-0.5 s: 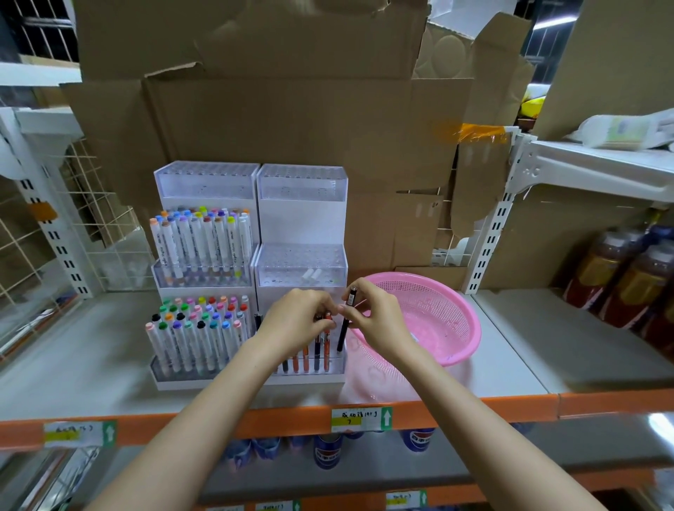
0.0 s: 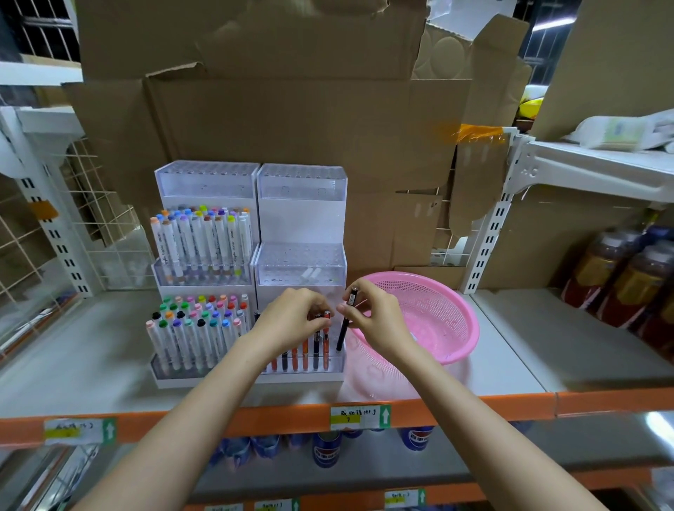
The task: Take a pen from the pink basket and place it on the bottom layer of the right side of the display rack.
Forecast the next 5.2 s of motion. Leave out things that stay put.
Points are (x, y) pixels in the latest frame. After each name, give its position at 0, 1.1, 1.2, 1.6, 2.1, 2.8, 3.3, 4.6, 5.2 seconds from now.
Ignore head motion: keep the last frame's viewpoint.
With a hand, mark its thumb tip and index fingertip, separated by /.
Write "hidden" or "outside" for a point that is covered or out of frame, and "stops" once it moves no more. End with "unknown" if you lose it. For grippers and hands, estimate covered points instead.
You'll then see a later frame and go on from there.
black pen: (345, 320) (343, 324) (340, 326) (335, 337) stops
left hand: (334, 321)/(335, 314) (306, 328)/(302, 309) (305, 327)/(301, 310) (303, 326)/(299, 310) (303, 325)/(300, 308) (303, 326)/(299, 308) (304, 328)/(303, 308) (307, 327)/(307, 318) (298, 327)/(298, 315)
right hand: (339, 304)/(348, 301) (342, 298)/(344, 307) (340, 301)/(343, 310) (334, 312)/(335, 324) (334, 328)/(333, 330) (348, 330)/(338, 323) (332, 332)/(332, 316) (314, 328)/(315, 322) (299, 323)/(301, 317)

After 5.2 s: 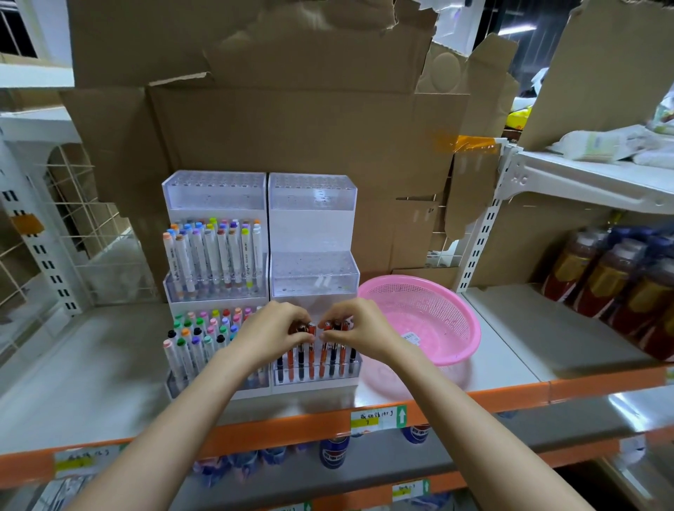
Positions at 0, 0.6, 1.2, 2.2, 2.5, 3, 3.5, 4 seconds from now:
left hand: (318, 337)/(315, 325) (296, 339)/(297, 325) (274, 338)/(276, 316) (200, 342)/(200, 303) (189, 319)/(196, 300) (206, 245)/(204, 221) (208, 251)/(207, 217) (196, 262)/(185, 219)
right hand: (318, 333)/(319, 327) (296, 334)/(297, 327) (272, 332)/(276, 321) (216, 337)/(234, 298) (207, 297)/(217, 275) (229, 255)/(232, 214) (221, 254)/(223, 218) (232, 258)/(244, 215)

